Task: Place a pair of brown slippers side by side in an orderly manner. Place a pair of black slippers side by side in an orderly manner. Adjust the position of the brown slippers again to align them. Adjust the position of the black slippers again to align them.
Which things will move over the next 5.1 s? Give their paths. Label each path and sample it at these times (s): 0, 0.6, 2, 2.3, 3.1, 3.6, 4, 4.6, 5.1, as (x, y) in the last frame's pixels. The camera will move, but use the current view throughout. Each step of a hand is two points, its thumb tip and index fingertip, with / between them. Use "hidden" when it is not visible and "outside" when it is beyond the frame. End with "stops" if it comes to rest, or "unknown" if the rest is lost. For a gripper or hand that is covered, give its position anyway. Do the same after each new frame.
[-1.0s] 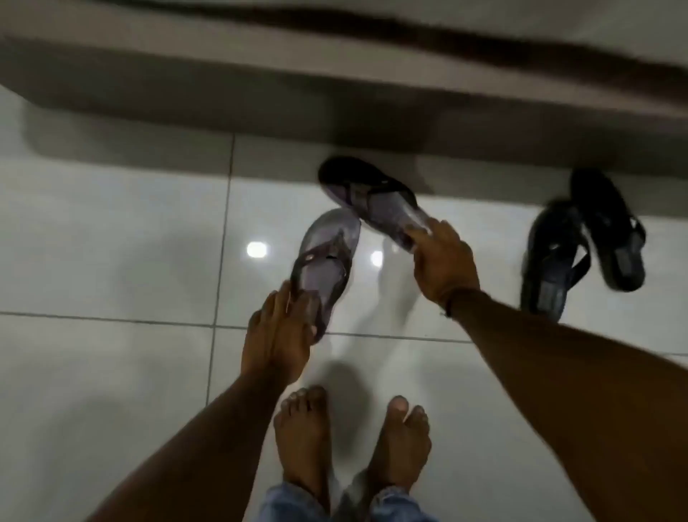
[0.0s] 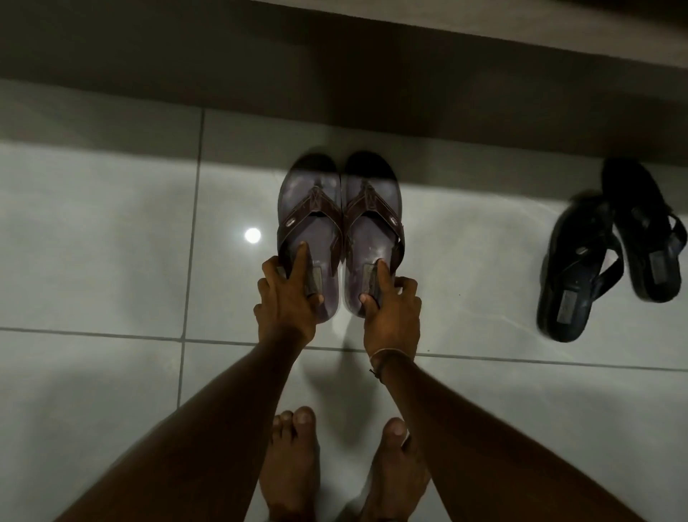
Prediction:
brown left-foot slipper: (311, 235) (310, 237) (310, 237) (310, 237) (307, 245) (299, 260) stops
brown right-foot slipper: (372, 231) (372, 235) (372, 235) (372, 235) (367, 246) (361, 261) stops
black left-foot slipper: (576, 267) (576, 267) (602, 252) (598, 254) (598, 254) (598, 254) (598, 254) (596, 253) (572, 267)
black right-foot slipper: (644, 229) (644, 229) (659, 254) (652, 255) (652, 255) (652, 255) (652, 255) (652, 255) (630, 273)
left hand: (326, 297)/(300, 243) (474, 368)/(461, 324) (627, 310)/(613, 265) (478, 325)/(456, 301) (307, 315)/(294, 260) (299, 331)/(286, 278) (325, 349)/(309, 314) (607, 320)/(611, 282) (582, 332)/(586, 284)
right hand: (365, 293)/(387, 260) (585, 368)/(591, 345) (669, 312)/outside (536, 328)/(533, 302) (369, 305)/(380, 267) (361, 321)/(373, 283) (449, 349)/(463, 320) (673, 309)/(667, 285) (640, 324)/(649, 294)

